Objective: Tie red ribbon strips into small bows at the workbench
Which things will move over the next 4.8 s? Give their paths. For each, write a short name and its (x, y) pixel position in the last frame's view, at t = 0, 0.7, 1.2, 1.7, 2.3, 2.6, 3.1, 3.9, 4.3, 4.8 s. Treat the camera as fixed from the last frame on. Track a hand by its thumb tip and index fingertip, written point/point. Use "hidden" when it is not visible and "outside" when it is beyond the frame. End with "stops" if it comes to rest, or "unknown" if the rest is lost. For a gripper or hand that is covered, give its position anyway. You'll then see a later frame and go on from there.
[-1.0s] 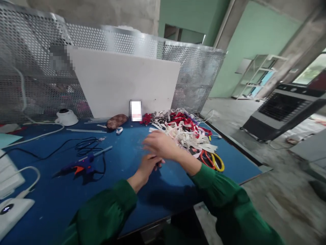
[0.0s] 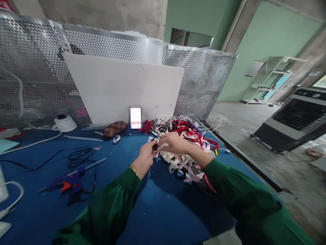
bunch of black ribbon loops: (155, 145) (146, 141) (144, 139) (149, 139) (153, 142) (149, 142) (150, 142) stops
left hand: (159, 139)/(156, 142) (148, 132)/(149, 137) (146, 130)/(144, 136) (149, 133)/(148, 135) (156, 135)/(153, 139) (151, 134)/(148, 139) (151, 135)/(149, 140) (152, 135)/(150, 140) (152, 135)/(150, 140) (150, 131)/(152, 137)
right hand: (159, 141)/(159, 142) (161, 124)/(158, 123) (160, 149)/(159, 149) (174, 125)/(174, 124) (162, 129)/(162, 131) (174, 124)/(175, 123) (174, 126)/(174, 126) (174, 125)/(176, 124) (175, 127)/(175, 126) (167, 122)/(165, 122)

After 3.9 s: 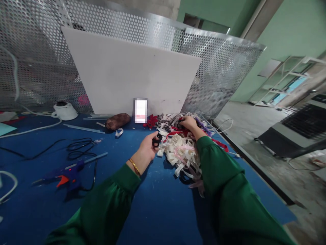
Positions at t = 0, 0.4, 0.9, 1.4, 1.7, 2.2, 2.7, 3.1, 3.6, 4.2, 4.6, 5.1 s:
bunch of black ribbon loops: (157, 140) (157, 139) (157, 138) (161, 142) (158, 140) (161, 139) (166, 140) (166, 142) (166, 138) (167, 140) (167, 140) (164, 139)
left hand: (158, 132)/(156, 137) (158, 132)/(156, 137) (157, 127)/(158, 134) (163, 137)/(160, 138) (160, 136)/(158, 136) (163, 135)/(160, 136) (167, 136)/(165, 137) (172, 140)/(168, 141) (168, 137)/(166, 137) (169, 138)/(166, 139) (172, 138)/(169, 140) (165, 138)/(164, 137)
right hand: (181, 122)/(183, 121) (182, 124)/(181, 123) (175, 118)/(172, 117) (166, 137)/(163, 134) (192, 129)/(190, 129) (195, 127)/(192, 125) (177, 131)/(172, 129) (173, 138)/(170, 137) (201, 125)/(198, 123) (179, 131)/(177, 131) (175, 137)/(173, 137) (201, 124)/(199, 123)

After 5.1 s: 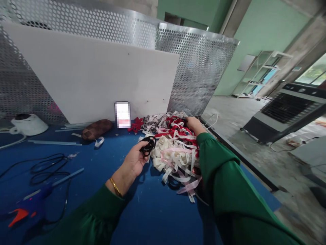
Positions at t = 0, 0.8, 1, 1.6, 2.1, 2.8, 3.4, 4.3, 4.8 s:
bunch of black ribbon loops: (148, 145) (144, 147) (146, 148) (145, 150) (147, 148) (133, 138) (132, 134) (127, 136) (138, 145)
left hand: (149, 144)/(148, 143) (149, 140)/(146, 142) (151, 141)/(147, 144) (148, 142)/(148, 144) (154, 143)/(152, 142) (139, 135)/(135, 135) (136, 135)/(132, 134) (136, 133)/(132, 134) (148, 146)/(144, 144)
right hand: (188, 123)/(186, 122) (180, 117)/(177, 115) (168, 130)/(168, 129) (155, 144)/(148, 142) (156, 153)/(156, 129) (165, 147)/(160, 148) (178, 119)/(181, 117) (175, 110)/(171, 109) (152, 133)/(148, 124)

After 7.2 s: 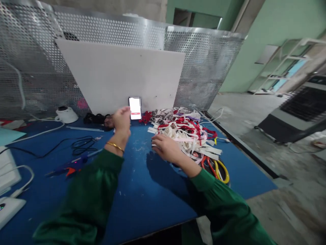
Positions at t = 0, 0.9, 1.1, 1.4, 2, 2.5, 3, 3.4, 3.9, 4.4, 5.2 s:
small bunch of black ribbon loops: hidden (186, 128) (189, 127) (178, 130) (151, 129) (136, 125) (140, 126) (159, 136) (132, 118) (135, 119) (139, 120)
pile of white and red ribbon strips: (183, 133) (183, 133) (183, 133) (183, 133) (183, 133) (183, 133) (183, 133) (183, 133) (178, 135) (176, 138) (172, 140)
right hand: (154, 148)/(152, 145) (186, 130)/(185, 129) (191, 128)/(188, 127) (183, 128)/(176, 123) (191, 129)/(190, 131) (182, 138)/(181, 138) (182, 136)/(181, 135) (164, 129)/(160, 126) (156, 153)/(158, 154) (177, 122)/(182, 123) (178, 131)/(182, 134)

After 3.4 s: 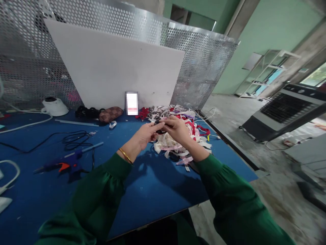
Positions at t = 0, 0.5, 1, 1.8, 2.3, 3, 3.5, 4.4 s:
small bunch of black ribbon loops: (158, 131) (132, 112) (134, 113) (139, 114) (140, 115) (139, 117) (149, 122) (156, 127)
black ribbon coil: hidden hidden hidden hidden hidden (173, 120) (170, 111) (158, 123)
pile of white and red ribbon strips: (177, 135) (178, 130) (173, 134) (170, 135) (171, 134) (169, 139) stops
left hand: (164, 124)/(163, 127) (133, 107)/(131, 110) (135, 108)/(133, 112) (141, 109)/(139, 112) (141, 111)/(138, 113) (142, 112)/(139, 114) (150, 113)/(151, 118) (159, 125)/(158, 122)
right hand: (163, 125)/(160, 122) (154, 148)/(156, 149) (173, 119)/(178, 120) (175, 127)/(179, 130) (164, 156)/(161, 159) (177, 123)/(175, 121) (169, 116)/(168, 112) (175, 117)/(165, 119)

